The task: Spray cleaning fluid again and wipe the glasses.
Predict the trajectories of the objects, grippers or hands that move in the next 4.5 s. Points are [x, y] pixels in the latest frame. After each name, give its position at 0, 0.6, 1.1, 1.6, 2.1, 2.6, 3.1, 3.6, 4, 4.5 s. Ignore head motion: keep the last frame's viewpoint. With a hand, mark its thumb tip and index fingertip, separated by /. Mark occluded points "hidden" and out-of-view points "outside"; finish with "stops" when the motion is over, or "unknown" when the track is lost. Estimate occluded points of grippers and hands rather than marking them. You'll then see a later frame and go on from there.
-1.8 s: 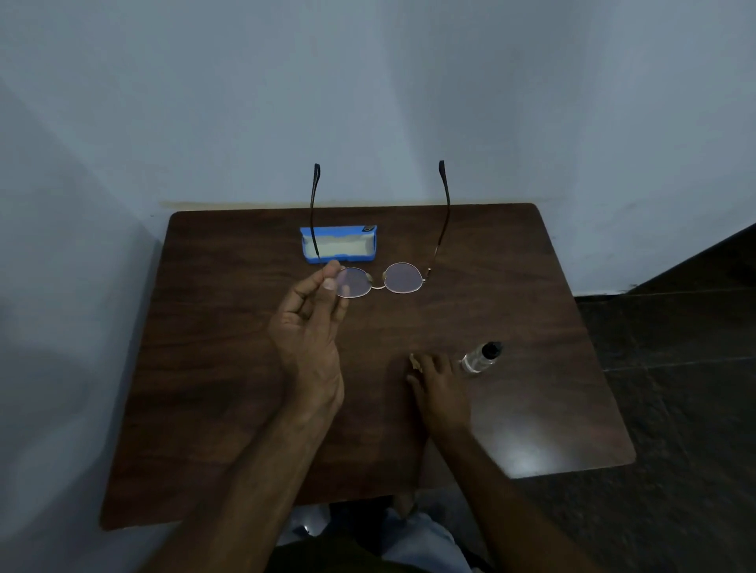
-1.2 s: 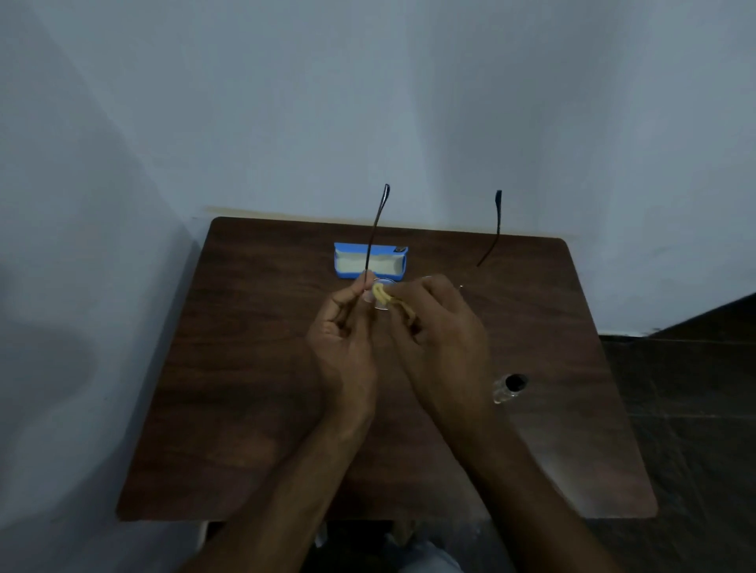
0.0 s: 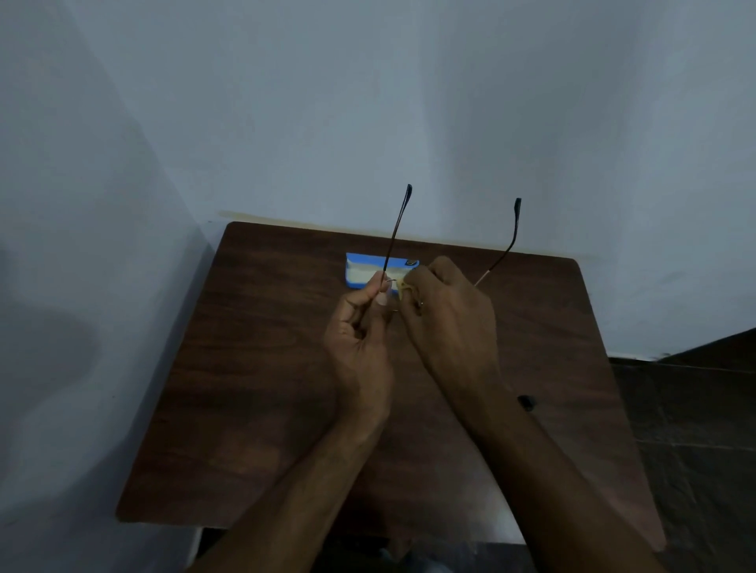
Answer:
wire-frame eyeglasses: [425, 298] [420, 292] [422, 278] [430, 284] [425, 284] [432, 289] [431, 287] [434, 294] [432, 290] [427, 294]
yellow cleaning cloth: [402, 288] [397, 280] [393, 274] [402, 279] [447, 277] [464, 277] [441, 280] [461, 275] [459, 273] [445, 287]
right hand: [404, 287]/[412, 292] [404, 286]/[410, 288] [394, 282]/[398, 284] [413, 281]/[415, 284] [458, 283]/[462, 276] [474, 281]/[475, 285] [451, 287]/[451, 278] [471, 279]/[470, 278] [469, 278]/[470, 282] [455, 299]/[456, 296]

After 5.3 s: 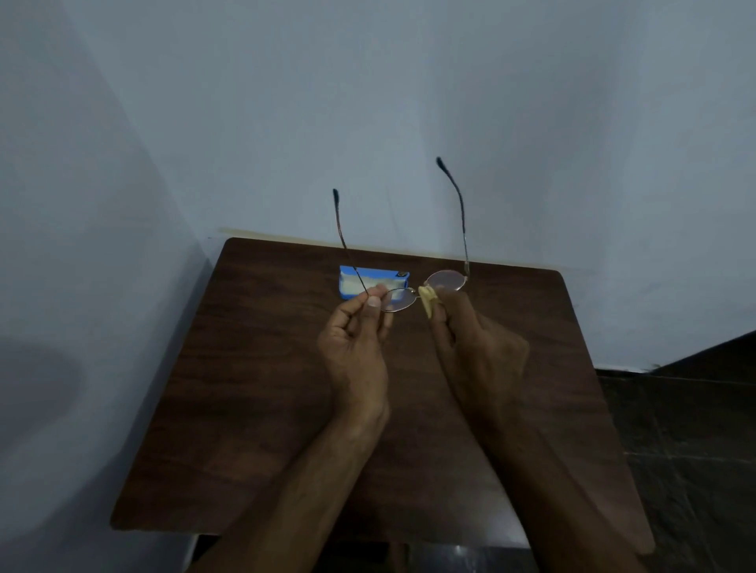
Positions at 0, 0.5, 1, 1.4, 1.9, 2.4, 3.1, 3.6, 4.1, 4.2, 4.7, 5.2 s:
wire-frame eyeglasses: [419, 292] [435, 294] [439, 298] [442, 299] [444, 299] [444, 303] [444, 315] [443, 317] [442, 319] [440, 319] [437, 325] [439, 312]
yellow cleaning cloth: [428, 299] [437, 282] [446, 282] [455, 276] [440, 289] [419, 306] [418, 299] [410, 308] [424, 311] [430, 311] [411, 332] [418, 326]
left hand: [374, 303]/[376, 289] [395, 319]/[397, 309] [394, 325]/[396, 315] [398, 326]/[400, 317] [401, 320]/[404, 312] [400, 321]/[401, 307] [405, 329]/[407, 319] unknown
right hand: [440, 304]/[444, 300] [450, 293]/[452, 285] [460, 288]/[460, 281] [466, 278]/[467, 274] [453, 297]/[455, 288] [423, 310]/[435, 318] [425, 310]/[439, 310] [414, 317]/[421, 319] [435, 314]/[438, 311] [439, 314]/[440, 310] [421, 344]/[420, 330] [421, 341]/[421, 322]

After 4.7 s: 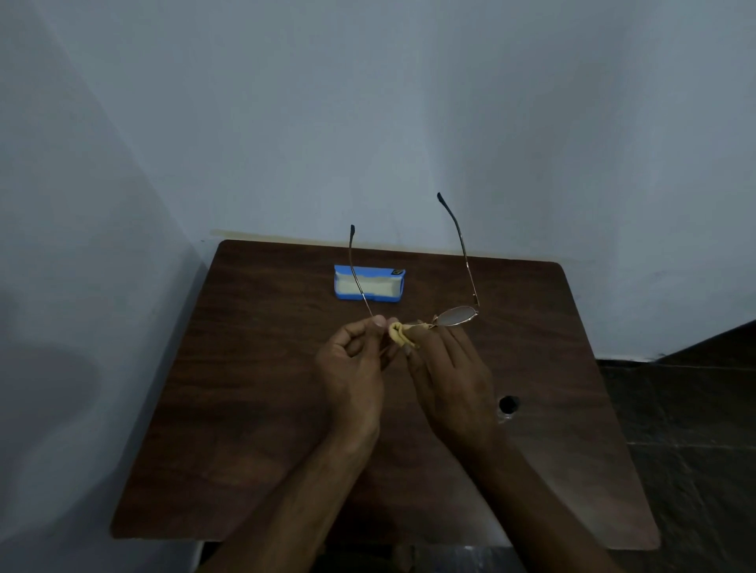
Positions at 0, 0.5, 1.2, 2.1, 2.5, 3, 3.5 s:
wire-frame eyeglasses: [429, 326] [431, 313] [427, 304] [417, 304] [415, 307] [410, 311] [410, 336]
yellow cleaning cloth: [402, 334] [409, 329] [433, 283] [426, 300] [423, 321] [417, 329] [408, 333]
left hand: [379, 326]/[382, 320] [384, 329]/[387, 324] [397, 331]/[399, 325] [387, 330]/[395, 326] [384, 329]/[390, 328] [379, 333]/[385, 332] [364, 335]/[368, 335]
right hand: [412, 347]/[411, 333] [412, 343]/[411, 324] [445, 285]/[453, 291] [431, 301]/[434, 290] [426, 312]/[428, 305] [421, 323]/[419, 317] [411, 334]/[411, 329]

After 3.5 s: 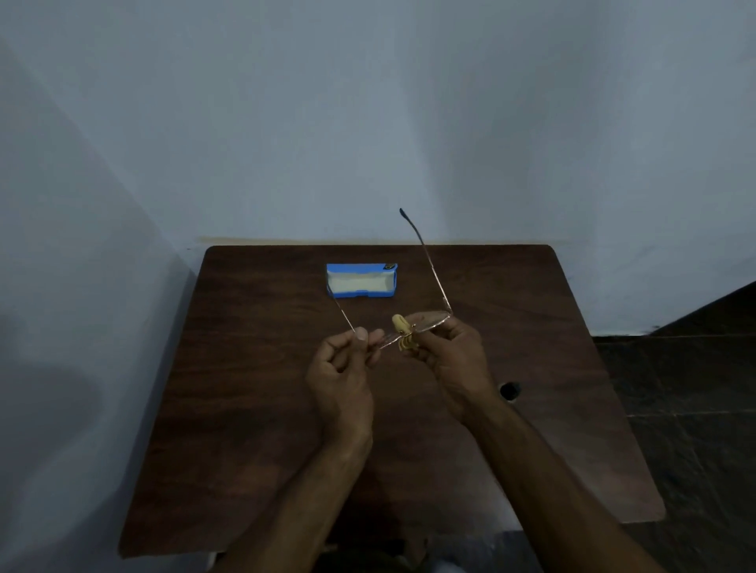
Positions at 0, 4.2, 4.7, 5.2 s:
yellow cleaning cloth: [404, 330] hidden hidden [401, 397]

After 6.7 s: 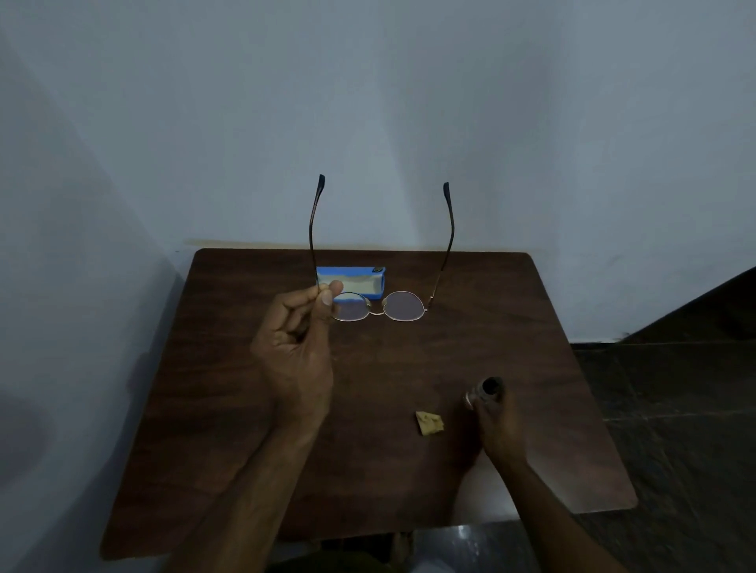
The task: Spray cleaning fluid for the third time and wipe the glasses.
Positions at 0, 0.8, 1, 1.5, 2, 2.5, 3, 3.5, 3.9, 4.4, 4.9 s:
wire-frame eyeglasses: [377, 310] [326, 248] [320, 248] [324, 252] [324, 250] [322, 253] [332, 260] [334, 258] [332, 259] [330, 261] [351, 278]
clear spray bottle with black nozzle: [484, 393] [432, 295] [421, 282] [432, 257] [443, 175] [408, 242] [314, 270] [306, 234] [301, 185] [353, 236] [494, 373]
left hand: [327, 295]/[327, 287] [257, 231]/[252, 229] [250, 232]/[248, 232] [256, 238]/[252, 237] [259, 236]/[257, 232] [268, 243]/[261, 234] [288, 256]/[273, 235] [291, 257]/[272, 235] [289, 254]/[270, 234] [285, 257]/[270, 235] [306, 270]/[298, 254]
right hand: [470, 398]/[481, 381] [426, 278]/[438, 218] [405, 285]/[420, 216] [411, 259]/[429, 199] [426, 184]/[441, 113] [390, 260]/[408, 185] [309, 282]/[310, 222] [294, 248]/[314, 186] [299, 202]/[312, 129] [360, 242]/[404, 175] [478, 376]/[493, 360]

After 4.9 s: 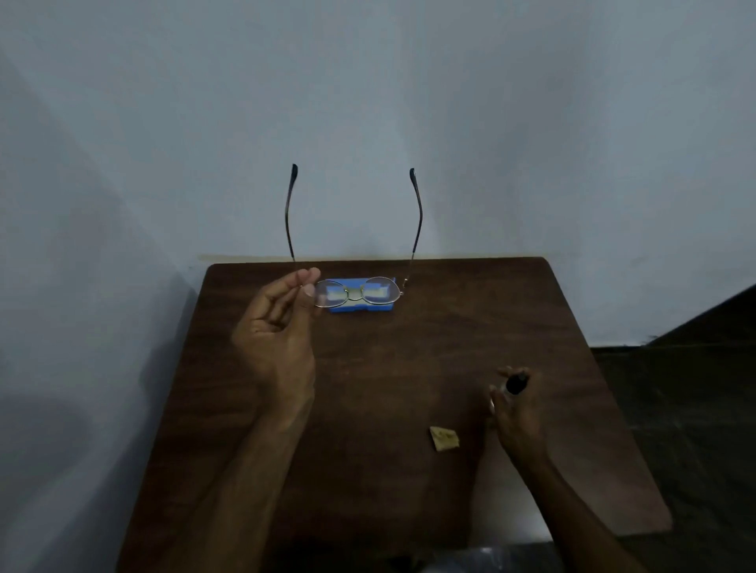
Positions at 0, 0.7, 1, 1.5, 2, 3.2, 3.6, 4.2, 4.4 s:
wire-frame eyeglasses: [354, 295] [374, 304] [379, 303] [374, 301] [371, 298] [358, 295] [356, 297] [344, 293] [347, 291]
yellow cleaning cloth: [444, 438] [444, 438] [444, 438] [425, 393] [430, 293] [439, 221] [437, 190] [400, 275] [413, 239]
clear spray bottle with black nozzle: [508, 392] [508, 412] [496, 413] stops
left hand: [308, 289]/[299, 273] [331, 298]/[324, 284] [331, 296]/[325, 280] [324, 293]/[317, 276] [322, 290]/[313, 271] [305, 284]/[295, 262] [302, 284]/[291, 261] [290, 283]/[275, 259] [293, 280]/[278, 255]
right hand: [493, 389]/[509, 372] [478, 431]/[512, 406] [456, 454]/[466, 448] [435, 397]/[432, 402] [434, 305]/[439, 300] [428, 230]/[481, 184] [431, 192]/[475, 153] [389, 286]/[425, 242] [404, 247]/[444, 205]

